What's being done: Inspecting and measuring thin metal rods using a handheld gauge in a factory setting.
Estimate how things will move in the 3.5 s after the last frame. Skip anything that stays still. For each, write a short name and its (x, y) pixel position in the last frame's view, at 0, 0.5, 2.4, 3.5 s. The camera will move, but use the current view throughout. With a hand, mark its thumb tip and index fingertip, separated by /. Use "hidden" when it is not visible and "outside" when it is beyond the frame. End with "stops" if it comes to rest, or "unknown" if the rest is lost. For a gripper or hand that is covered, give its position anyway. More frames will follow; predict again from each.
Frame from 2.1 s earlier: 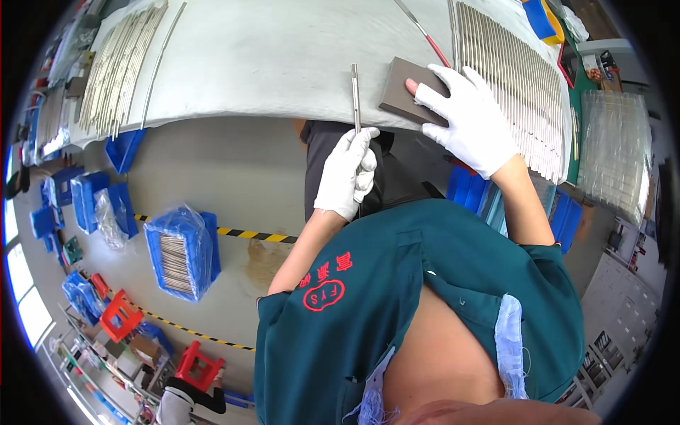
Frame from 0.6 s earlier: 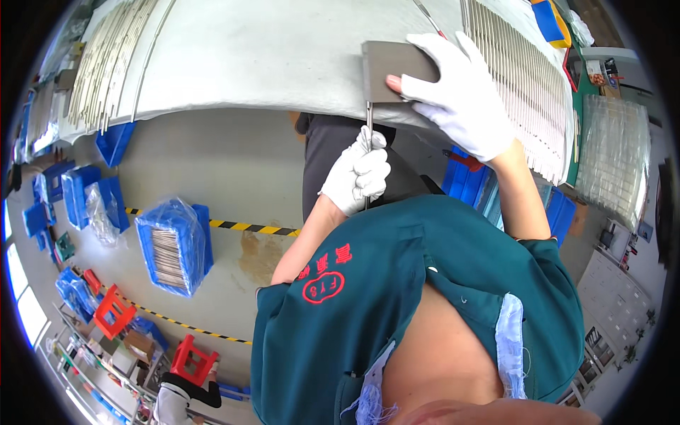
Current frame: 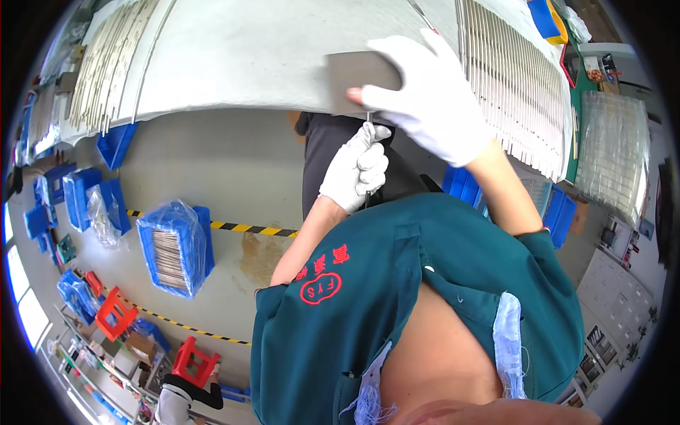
gray sanding block: (363, 82) (425, 74) (522, 16) (522, 16)
red-handled flat file: (427, 22) (427, 22) (408, 2) (523, 108)
thin metal rod: (370, 127) (369, 125) (359, 116) (477, 71)
left hand: (361, 125)/(381, 136) (360, 126)/(373, 140) (361, 119)/(370, 121) (483, 101)/(492, 92)
right hand: (386, 106)/(363, 92) (441, 108)/(421, 82) (412, 11)/(411, 16) (493, 130)/(490, 107)

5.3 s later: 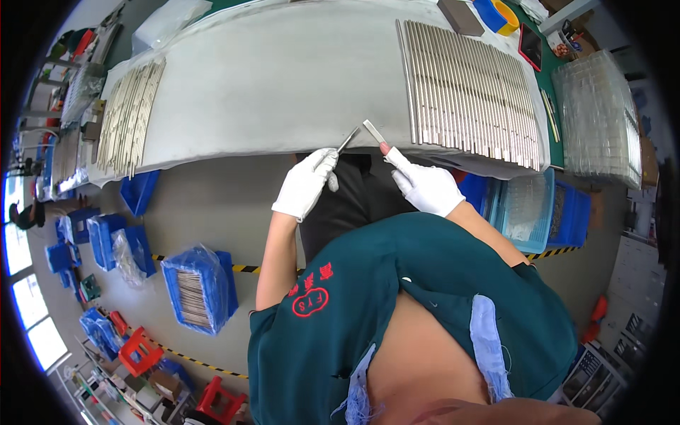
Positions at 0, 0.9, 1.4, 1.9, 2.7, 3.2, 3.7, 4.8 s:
red-handled flat file: (381, 141) (384, 161) (366, 141) (378, 149) (387, 137) (380, 155) (370, 137) (362, 132)
thin metal rod: (324, 164) (328, 167) (331, 164) (333, 165) (333, 163) (335, 164) (333, 165) (353, 174)
left hand: (332, 156)/(336, 157) (338, 164)/(339, 158) (340, 167)/(341, 160) (339, 169)/(340, 158) (341, 164)/(347, 161) (343, 164)/(351, 161) (343, 164)/(349, 161) (354, 162)/(362, 156)
right hand: (397, 176)/(388, 154) (403, 186)/(386, 163) (393, 174)/(373, 149) (397, 176)/(378, 151) (402, 174)/(386, 148) (399, 180)/(376, 156) (391, 169)/(371, 146) (383, 176)/(368, 139)

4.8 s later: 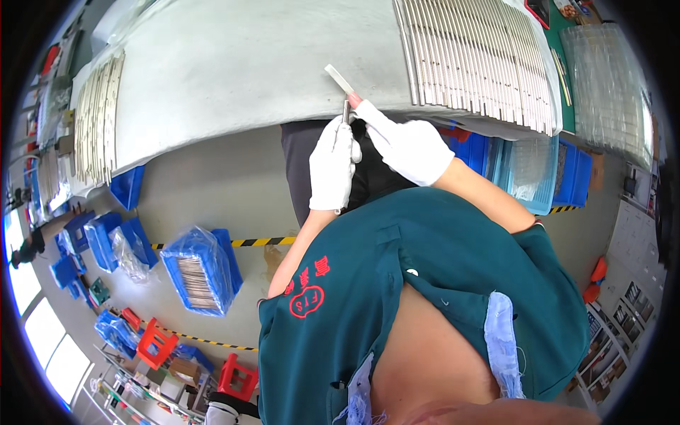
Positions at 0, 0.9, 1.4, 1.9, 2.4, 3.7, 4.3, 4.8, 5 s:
red-handled flat file: (351, 92) (364, 110) (382, 88) (567, 76) hidden (374, 93) (357, 108) stops
thin metal rod: (343, 147) (344, 149) (341, 175) (503, 47) (491, 49) hidden hidden hidden hidden
thin metal rod: hidden hidden hidden hidden hidden (242, 73) (280, 157) (290, 158) (292, 160)
left hand: (344, 127)/(352, 119) (344, 128)/(353, 121) (374, 157)/(379, 149) (176, 82)/(149, 79) (133, 104)/(123, 111) (232, 79)/(227, 76) (295, 147)/(288, 140) (318, 134)/(315, 122) (318, 135)/(316, 123)
right hand: (378, 140)/(358, 100) (386, 149)/(367, 113) (386, 131)/(368, 105) (540, 88)/(538, 67) (507, 100)/(504, 81) (389, 131)/(377, 91) (387, 139)/(368, 112) (390, 140)/(361, 117) (386, 141)/(358, 117)

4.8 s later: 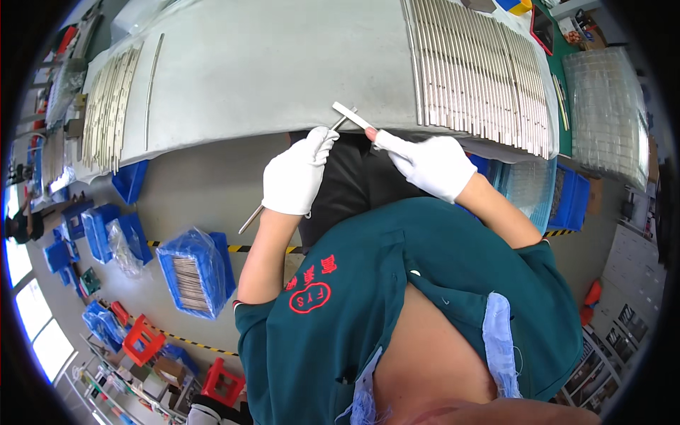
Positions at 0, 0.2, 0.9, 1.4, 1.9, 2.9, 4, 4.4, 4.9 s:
red-handled flat file: (365, 126) (364, 128) (370, 124) (380, 129) (366, 124) (369, 110) (368, 123) (369, 103) (346, 103)
thin metal rod: (297, 166) (299, 168) (301, 169) (305, 166) (314, 160) (326, 156) (339, 153) (343, 152) (414, 82)
left hand: (326, 145)/(324, 133) (326, 146)/(325, 135) (329, 146)/(328, 133) (332, 144)/(331, 133) (331, 142)/(331, 135) (339, 143)/(348, 143) unknown
right hand: (394, 156)/(368, 132) (390, 157)/(366, 132) (398, 156)/(376, 131) (404, 157)/(385, 137) (393, 154)/(367, 129) (389, 146)/(373, 111) (392, 158)/(373, 124) (380, 147)/(371, 110) (374, 149)/(375, 164)

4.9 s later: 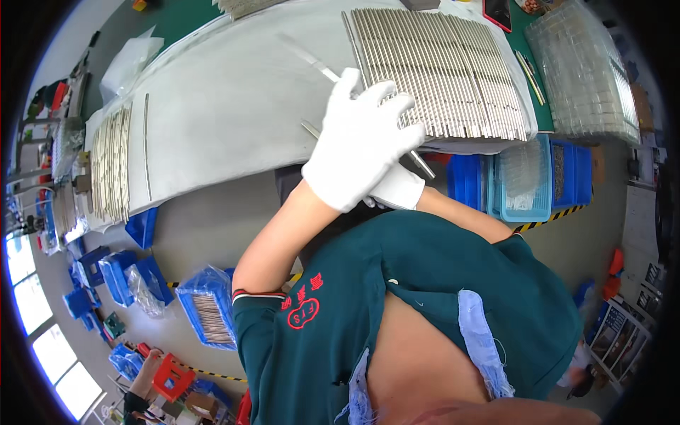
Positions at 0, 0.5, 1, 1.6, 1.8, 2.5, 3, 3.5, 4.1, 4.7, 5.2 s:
red-handled flat file: (316, 133) (341, 141) (346, 134) (342, 136) (351, 142) (352, 159) (338, 136) (331, 147) (342, 149) (337, 131) (339, 148)
thin metal rod: (363, 102) (449, 80) hidden hidden hidden hidden hidden hidden hidden hidden hidden
thin metal rod: (146, 147) (146, 147) (146, 148) (270, 146) (294, 187) (295, 190) (298, 185) (299, 182) (298, 186) (312, 192) (317, 188)
left hand: (401, 140)/(412, 130) (459, 106)/(468, 101) (164, 121)/(152, 124) (279, 134)/(291, 126) (297, 173)/(309, 172) (308, 183)/(306, 166) (308, 181)/(305, 162) (308, 180)/(310, 166) (308, 179)/(311, 167) (320, 185)/(327, 177) (323, 166)/(332, 161)
right hand: (348, 170)/(353, 184) (350, 157)/(351, 169) (361, 164)/(350, 139) (362, 166)/(348, 140) (371, 170)/(358, 149) (378, 181)/(352, 162) (367, 171)/(345, 144) (364, 176)/(337, 155) (368, 172)/(340, 152) (360, 165)/(343, 132) (364, 179)/(342, 146)

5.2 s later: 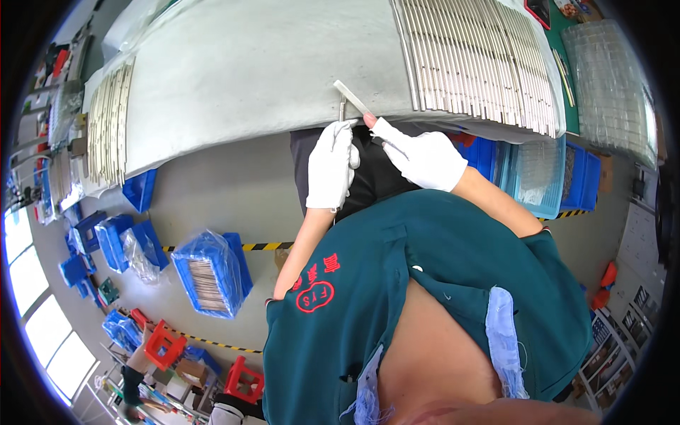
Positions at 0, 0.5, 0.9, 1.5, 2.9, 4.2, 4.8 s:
red-handled flat file: (365, 113) (351, 94) (355, 93) (361, 100) (354, 90) (378, 96) (378, 93)
left hand: (345, 131)/(354, 126) (349, 131)/(350, 125) (350, 131)/(351, 124) (349, 134)/(350, 126) (338, 130)/(337, 119) (345, 3)/outside (151, 89)/(146, 93)
right hand: (389, 149)/(370, 112) (379, 142)/(356, 106) (380, 137)/(360, 98) (380, 144)/(365, 102) (368, 134)/(356, 91) (390, 136)/(379, 104) (389, 130)/(382, 96)

